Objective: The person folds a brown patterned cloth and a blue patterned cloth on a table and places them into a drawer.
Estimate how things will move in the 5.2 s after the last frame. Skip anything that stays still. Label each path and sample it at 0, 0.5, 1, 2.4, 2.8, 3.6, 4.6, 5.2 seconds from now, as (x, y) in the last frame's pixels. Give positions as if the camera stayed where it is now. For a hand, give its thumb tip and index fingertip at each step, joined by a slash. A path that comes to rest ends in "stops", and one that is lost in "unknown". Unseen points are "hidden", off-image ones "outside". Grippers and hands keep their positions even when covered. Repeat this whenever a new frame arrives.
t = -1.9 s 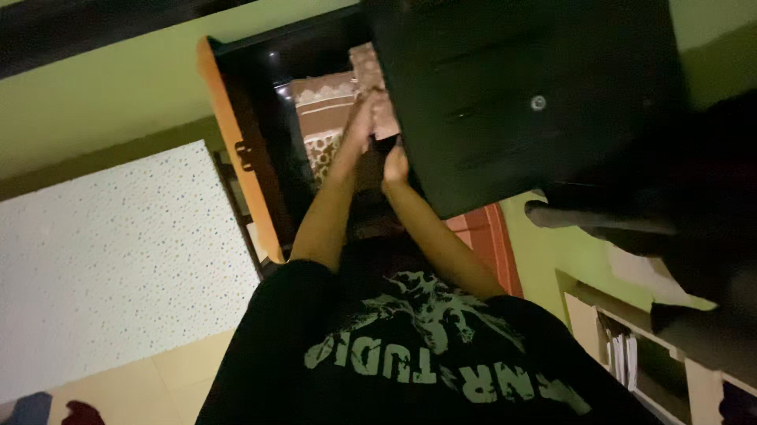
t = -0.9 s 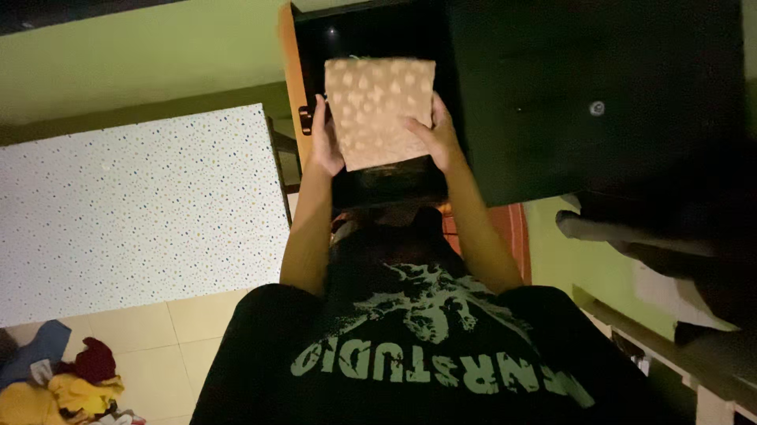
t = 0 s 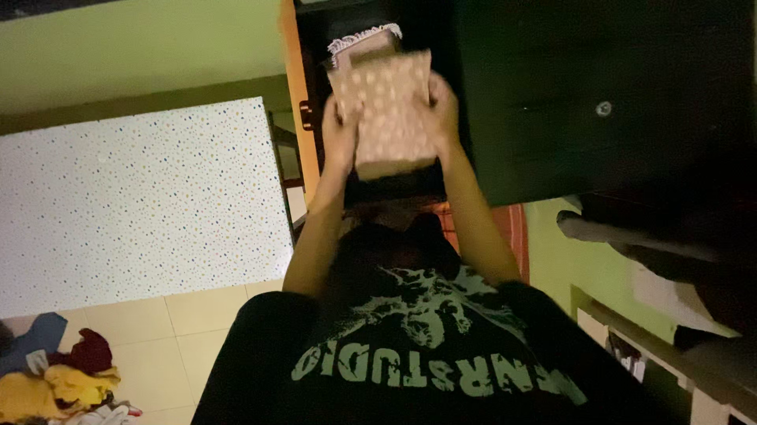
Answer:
beige spotted cloth with white fringe: (383, 109) (379, 91) (377, 90) (381, 103) (370, 90) (356, 108) (342, 74) (346, 71)
brown prayer mat with white pattern: (415, 62) (415, 62) (415, 62) hidden (404, 95) (388, 79) (366, 107) (379, 109)
left hand: (359, 110)/(346, 96) (363, 113)/(350, 101) (366, 103)/(353, 120) (368, 97)/(337, 82) (355, 92)/(325, 63) (354, 98)/(320, 85) (357, 103)/(362, 104) (376, 122)/(347, 107)
right hand: (411, 99)/(417, 79) (406, 100)/(408, 86) (401, 93)/(409, 93) (409, 106)/(419, 98) (393, 119)/(386, 120) (412, 73)/(426, 59) (398, 115)/(402, 115) (401, 129)/(421, 100)

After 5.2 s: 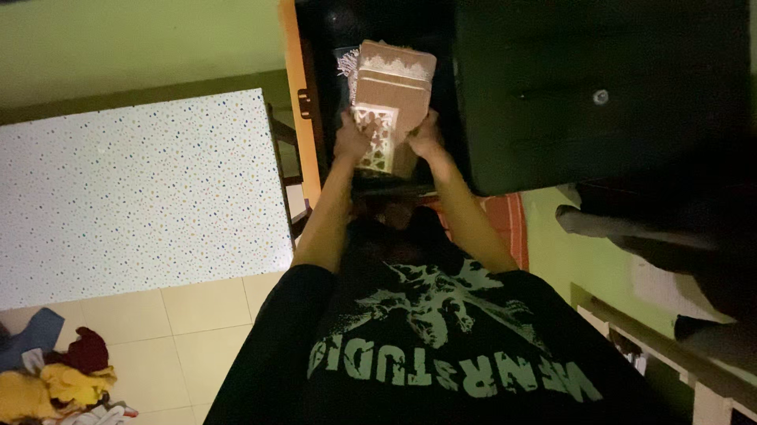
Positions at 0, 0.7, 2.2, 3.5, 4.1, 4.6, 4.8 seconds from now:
beige spotted cloth with white fringe: (349, 68) (348, 67) (356, 50) (434, 19) (431, 39) (416, 54) (411, 53)
brown prayer mat with white pattern: (390, 106) (392, 101) (409, 79) hidden hidden (441, 68) (436, 66)
black drawer with orange front: (378, 97) (378, 97) (378, 97) (378, 97) (368, 91) (359, 98) (349, 103)
left hand: (379, 121)/(349, 104) (387, 139)/(378, 103) (397, 108)/(394, 91) (429, 92)/(423, 79) (310, 66)/(304, 61) (298, 81)/(289, 74) (335, 88)/(331, 78)
right hand: (403, 128)/(423, 99) (392, 153)/(393, 102) (404, 99)/(418, 78) (413, 88)/(416, 72) (421, 97)/(432, 87) (413, 111)/(423, 89) (410, 118)/(426, 95)

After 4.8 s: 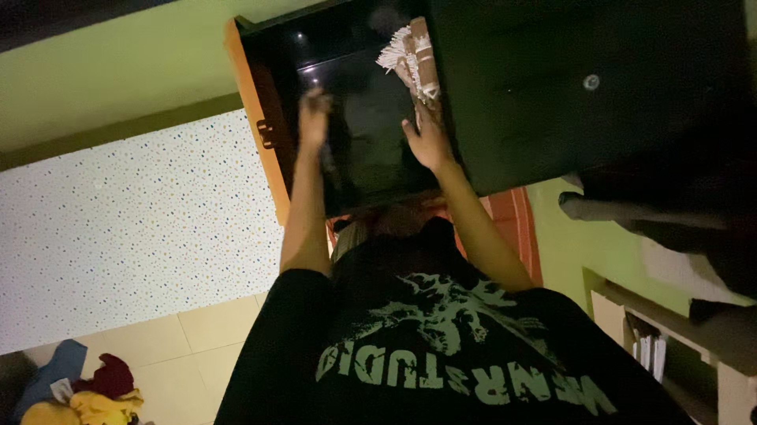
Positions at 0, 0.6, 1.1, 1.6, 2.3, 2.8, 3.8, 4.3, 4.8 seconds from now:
beige spotted cloth with white fringe: (400, 59) (387, 53) (650, 43) stops
brown prayer mat with white pattern: (425, 71) (417, 67) (399, 108) stops
left hand: (329, 99)/(324, 90) (403, 79)/(423, 87) (370, 113)/(368, 98) (294, 133)/(288, 134) (302, 175)/(299, 176) (312, 166)/(308, 167) (298, 136)/(285, 128) unknown
right hand: (406, 122)/(421, 97) (407, 130)/(421, 100) (398, 105)/(397, 94) (337, 110)/(358, 123) (335, 139)/(353, 146) (340, 132)/(353, 141) (354, 135)/(360, 139) (359, 127)/(363, 133) (353, 113)/(330, 118)

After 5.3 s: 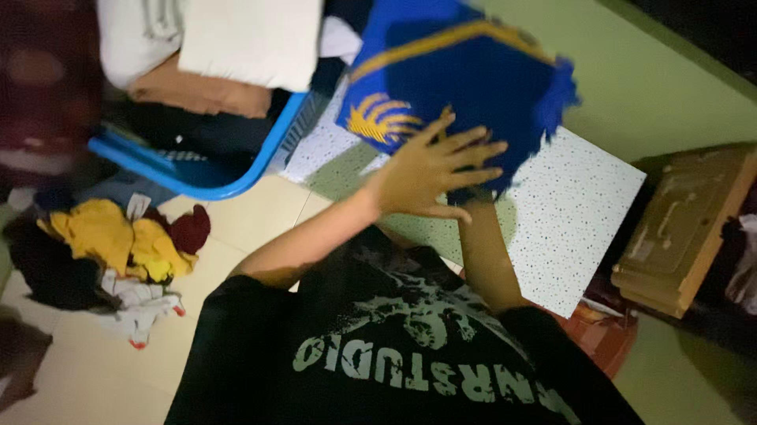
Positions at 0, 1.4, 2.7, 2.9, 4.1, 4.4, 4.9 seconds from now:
blue prayer mat with gold pattern: (455, 89) (382, 120) (386, 91) (388, 93) (420, 105) (417, 106) (480, 104)
left hand: (475, 213)/(501, 164) (344, 119)/(332, 87) (396, 105)/(373, 64) (403, 101)/(385, 73) (274, 29)/outside (276, 20)/outside (339, 28)/(329, 15)
right hand: (494, 103)/(467, 86) (380, 119)/(383, 112) (405, 116)/(416, 114) (378, 124)/(387, 105) (568, 167)/(575, 178) (567, 162)/(575, 171) (678, 163)/(696, 170)

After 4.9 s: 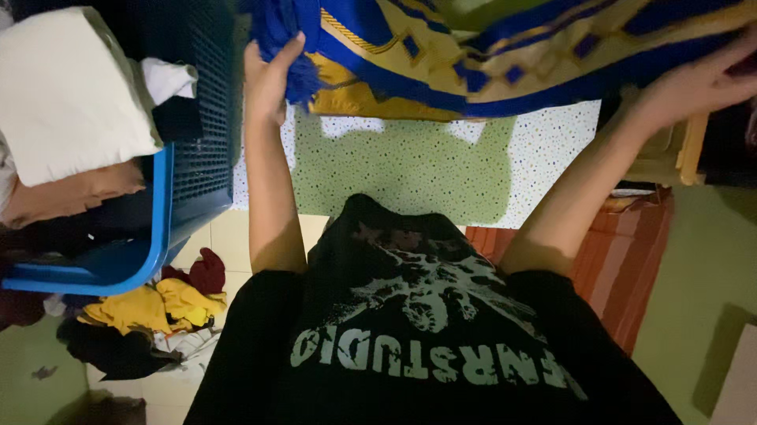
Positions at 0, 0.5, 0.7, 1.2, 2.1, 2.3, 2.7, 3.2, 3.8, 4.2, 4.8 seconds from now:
blue prayer mat with gold pattern: (467, 65) (394, 74) (388, 81) (388, 80) (388, 81) (382, 83) (377, 80) (375, 84) (392, 77) (386, 83) (384, 90)
left hand: (300, 43)/(288, 34) (298, 65)/(315, 66) (309, 70)/(317, 83) (388, 103)/(381, 88) (292, 63)/(296, 69) (281, 84)/(271, 84) (302, 114)/(278, 104) (325, 87)/(318, 90) (366, 73)/(365, 65) (386, 100)/(367, 84) (390, 122)/(368, 100)
right hand: (731, 49)/outside (365, 90)/(371, 51) (379, 101)/(383, 70) (378, 112)/(403, 75) (400, 109)/(414, 83) (403, 96)/(416, 70) (366, 96)/(374, 70) (388, 110)/(391, 105) (484, 82)/(477, 70) (502, 85)/(490, 75) (511, 97)/(498, 86)

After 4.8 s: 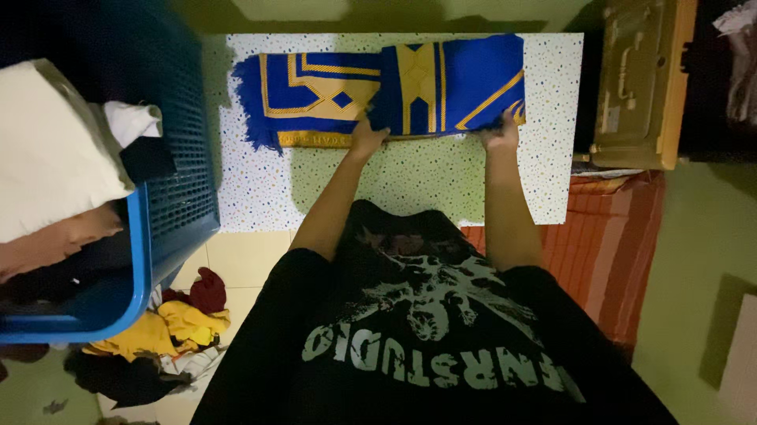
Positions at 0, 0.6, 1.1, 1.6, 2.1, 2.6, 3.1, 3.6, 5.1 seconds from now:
blue prayer mat with gold pattern: (384, 93) (389, 90) (344, 79) (314, 97) (363, 109) (370, 124) (367, 123) (370, 121) (400, 140)
left hand: (392, 126)/(368, 104) (381, 159)/(394, 122) (381, 106)/(388, 93) (310, 118)/(310, 108) (360, 138)/(363, 131) (363, 149)/(361, 133) (352, 136)/(337, 120) (363, 143)/(326, 142) (369, 152)/(357, 106)
right hand: (512, 97)/(498, 87) (521, 98)/(531, 99) (357, 114)/(372, 102) (391, 117)/(400, 103) (408, 118)/(434, 103) (400, 148)/(404, 136) (404, 141)/(413, 126) (404, 132)/(421, 122) (434, 151)/(442, 134)

